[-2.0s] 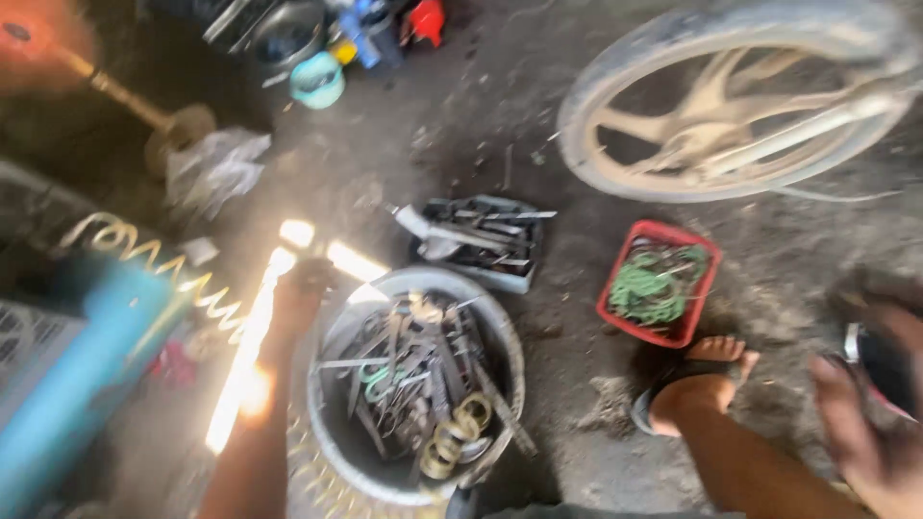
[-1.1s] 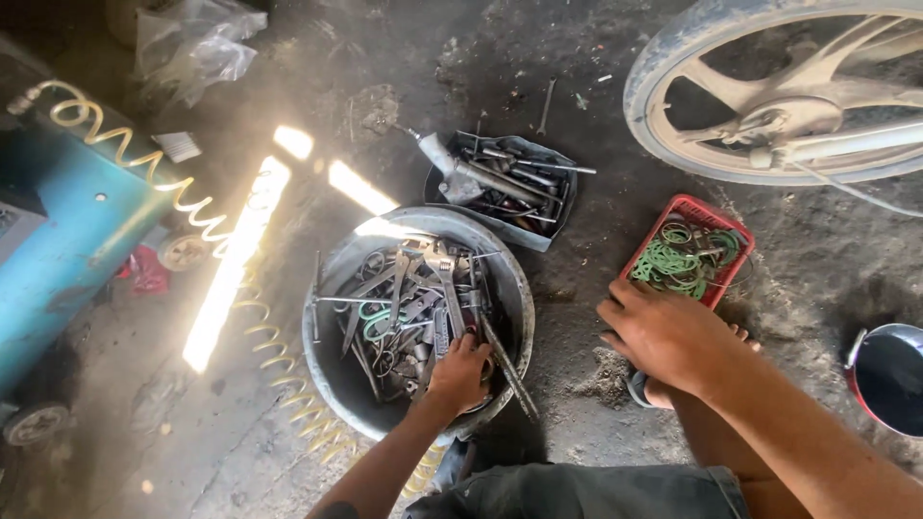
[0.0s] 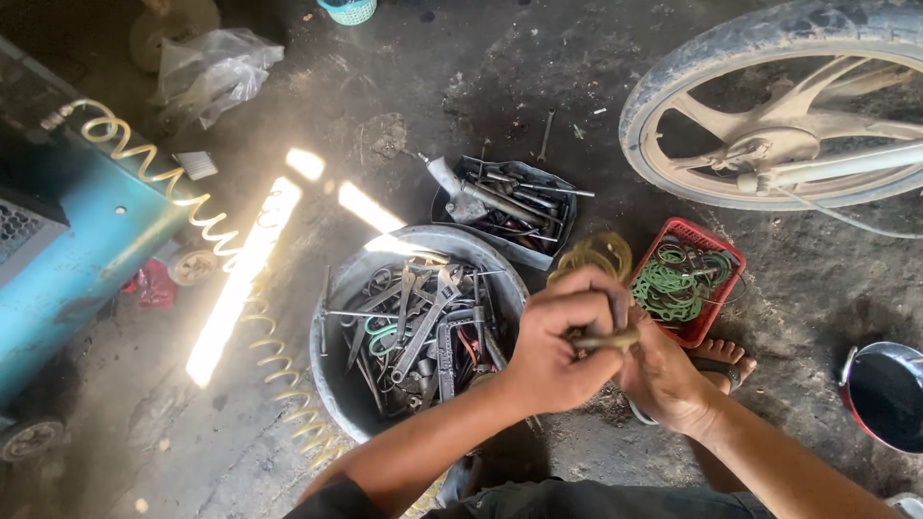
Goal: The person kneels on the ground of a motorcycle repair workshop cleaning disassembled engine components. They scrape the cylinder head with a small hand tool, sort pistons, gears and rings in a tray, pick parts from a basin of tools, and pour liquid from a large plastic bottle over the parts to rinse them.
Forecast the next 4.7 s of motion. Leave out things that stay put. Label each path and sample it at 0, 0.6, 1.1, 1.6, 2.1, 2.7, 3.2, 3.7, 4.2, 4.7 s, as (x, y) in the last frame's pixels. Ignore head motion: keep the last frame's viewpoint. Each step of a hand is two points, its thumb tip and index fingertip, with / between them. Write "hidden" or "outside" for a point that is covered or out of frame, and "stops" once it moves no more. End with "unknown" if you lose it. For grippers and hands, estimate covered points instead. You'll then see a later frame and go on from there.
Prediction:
yellow coiled air hose: (591, 262) (618, 375) (617, 446) (532, 442) (594, 397) (619, 427) (601, 407) (598, 394) (611, 421) (593, 415)
red air blow gun: (469, 346) (469, 346) (469, 346) (448, 361) (472, 345) (579, 278) (602, 290) (569, 292) (585, 311) (585, 315)
metal air hose nozzle: (603, 342) (553, 434) (500, 394) hidden hidden hidden hidden hidden hidden hidden
left hand: (623, 352)/(603, 362) (572, 434)/(562, 434) (522, 424)/(510, 409) (418, 397)/(414, 378) (448, 378)/(453, 363) (523, 326)/(533, 315) (587, 338)/(588, 325) (533, 326)/(541, 287) (510, 361)/(517, 324) (537, 377)/(549, 360)
right hand: (643, 330)/(579, 328) (634, 344)/(610, 322) (644, 408)/(644, 398) (609, 432)/(610, 421) (608, 432)/(612, 428) (613, 423)/(605, 405) (599, 356)/(608, 304) (614, 337)/(611, 300) (618, 356)/(610, 322) (584, 396)/(592, 380)

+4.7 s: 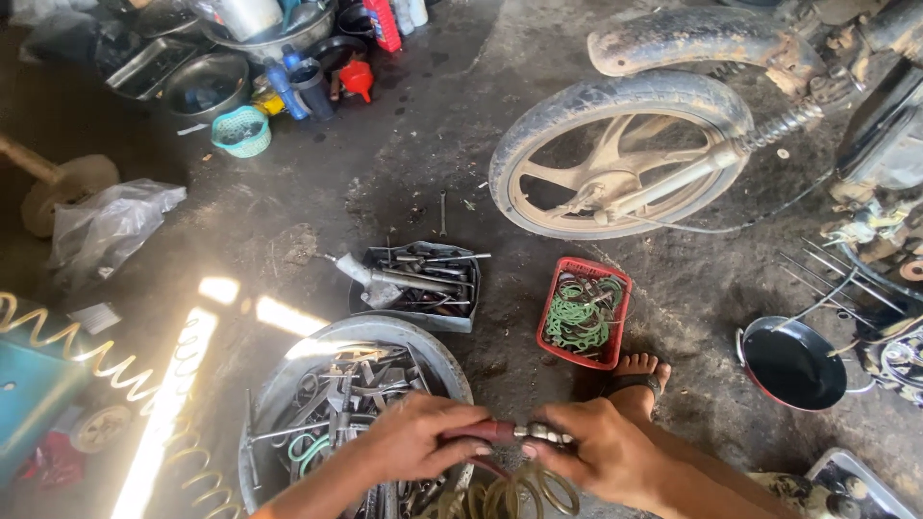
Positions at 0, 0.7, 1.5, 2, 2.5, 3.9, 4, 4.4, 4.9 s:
red air blow gun: (480, 431) (536, 512) outside outside outside hidden hidden hidden hidden
large dirty plastic bottle: hidden hidden (724, 513) (724, 513) outside outside outside outside outside
left hand: (487, 448)/(496, 428) (470, 491)/(468, 479) outside (595, 334)/(614, 320) outside outside outside outside outside
right hand: (532, 455)/(536, 438) (779, 427)/(802, 390) outside outside outside/(679, 497) outside outside outside outside

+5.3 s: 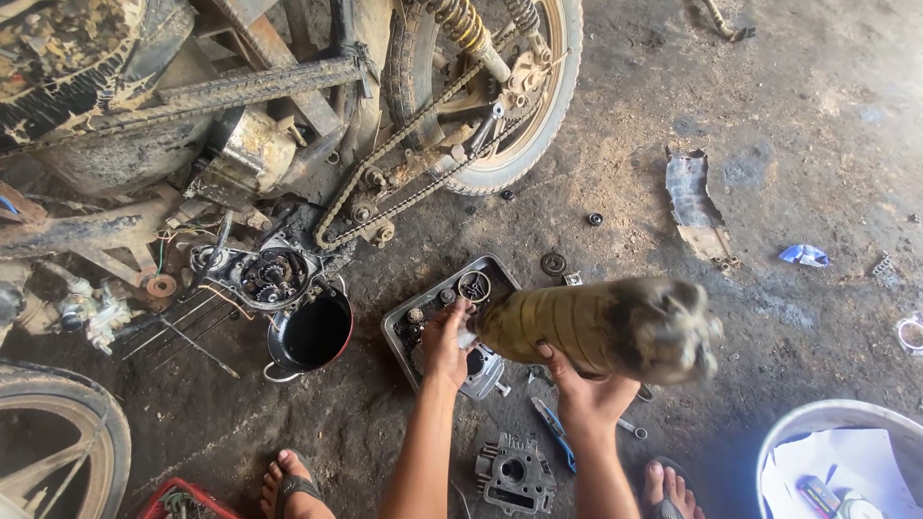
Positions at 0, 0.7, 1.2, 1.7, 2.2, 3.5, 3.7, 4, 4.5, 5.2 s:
large dirty plastic bottle: (591, 329) (574, 336) (557, 347) (560, 346) (591, 345) (603, 333) (603, 333) (596, 330) (597, 330) (600, 338)
silver piston: (466, 334) (438, 315) (441, 305) (457, 304) (462, 323) (473, 323) (465, 315) stops
left hand: (463, 307)/(467, 310) (413, 302)/(450, 297) (414, 292)/(443, 286) (407, 302)/(447, 284) (440, 296)/(469, 298) (467, 318)/(475, 306) (454, 310)/(464, 308) (455, 307)/(462, 314) (455, 308)/(464, 303) (483, 324)/(469, 293)
right hand: (547, 349)/(591, 323) (529, 363)/(563, 331) (513, 374)/(539, 343) (518, 370)/(540, 343) (540, 360)/(571, 337) (554, 351)/(594, 328) (553, 350)/(595, 326) (548, 353)/(582, 330) stops

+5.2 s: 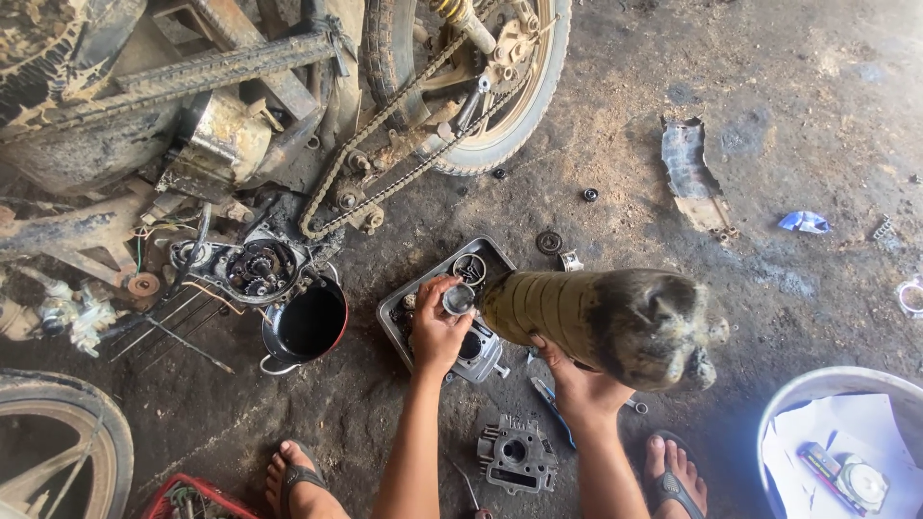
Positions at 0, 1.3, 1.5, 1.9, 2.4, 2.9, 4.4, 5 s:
left hand: (475, 310)/(460, 279) (463, 309)/(462, 280) (475, 308)/(461, 279) (476, 314)/(458, 282) (434, 296)/(456, 280) (468, 309)/(460, 276) (435, 295)/(457, 285) (469, 312)/(455, 276)
right hand: (544, 341)/(577, 317) (530, 351)/(543, 326) (533, 349)/(550, 321) (538, 346)/(563, 322) (540, 343)/(572, 318) (544, 337)/(585, 313) (541, 340)/(586, 312) (545, 337)/(592, 312)

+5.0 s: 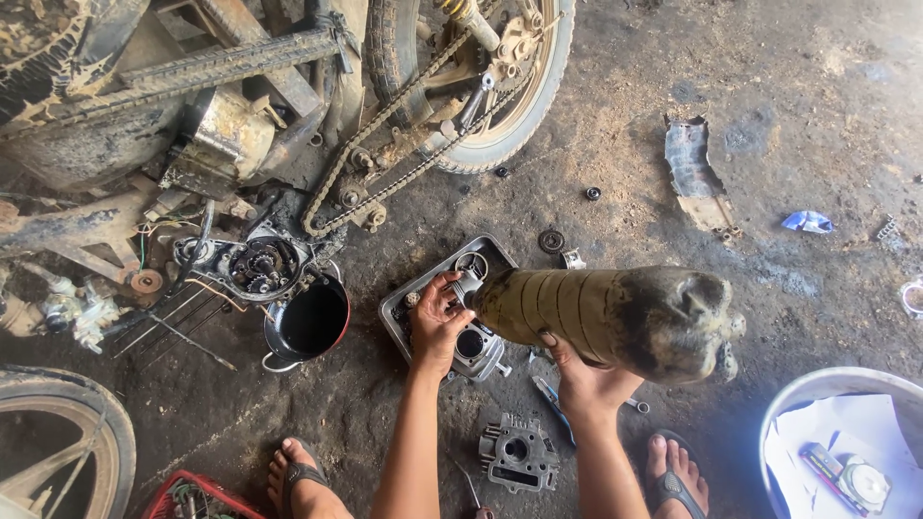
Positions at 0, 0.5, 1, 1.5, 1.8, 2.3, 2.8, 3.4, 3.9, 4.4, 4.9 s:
red air blow gun: (483, 512) (483, 512) (483, 512) (483, 512) (483, 512) outside outside outside outside outside outside
large dirty plastic bottle: (600, 319) (624, 301) (590, 326) (602, 322) stops
silver piston: (466, 288) (442, 281) (439, 281) (437, 287) (436, 293) (422, 291) (420, 303) (441, 298) (437, 303) (424, 302) (437, 321)
left hand: (474, 311)/(460, 275) (427, 289)/(457, 278) (427, 293)/(427, 264) (420, 283)/(428, 265) (420, 283)/(431, 272) (401, 280)/(420, 270) (405, 290)/(410, 276) (421, 280)/(439, 269) (412, 280)/(436, 274) (402, 273)/(420, 278) (426, 288)/(436, 290)
right hand: (550, 336)/(597, 311) (621, 304)/(647, 290) (617, 326)/(585, 317) (624, 332)/(581, 325) (584, 360)/(563, 361) unknown

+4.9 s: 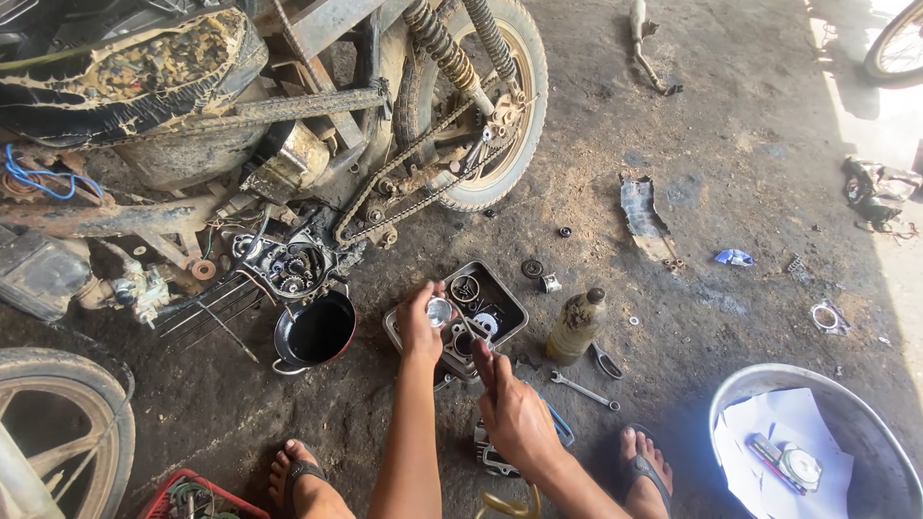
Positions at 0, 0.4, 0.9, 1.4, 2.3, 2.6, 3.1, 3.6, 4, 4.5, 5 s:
red air blow gun: (483, 363) (476, 369) (480, 369) (478, 362) (478, 367) (486, 364) (502, 374) (559, 370) (530, 377) (495, 440) (448, 511)
silver piston: (437, 311) (433, 310) (430, 315) (423, 316) (426, 300) (438, 300) (532, 279) (716, 419) (718, 429) (806, 474) (806, 474)
left hand: (429, 283)/(436, 286) (412, 283)/(439, 295) (420, 290)/(428, 295) (419, 294)/(430, 297) (409, 289)/(417, 285) (424, 287)/(429, 282) (536, 273)/(541, 255) (743, 424)/(743, 401) (729, 426)/(735, 409) (739, 387)/(747, 382) (423, 356)/(418, 377)
right hand: (483, 398)/(495, 378) (482, 405)/(493, 384) (483, 406)/(493, 374) (482, 400)/(493, 377) (482, 403)/(493, 374) (483, 398)/(497, 369) (481, 404)/(489, 388) (647, 433)/(643, 431) (661, 435)/(652, 440) (484, 470)/(483, 456) (449, 511)/(456, 509)

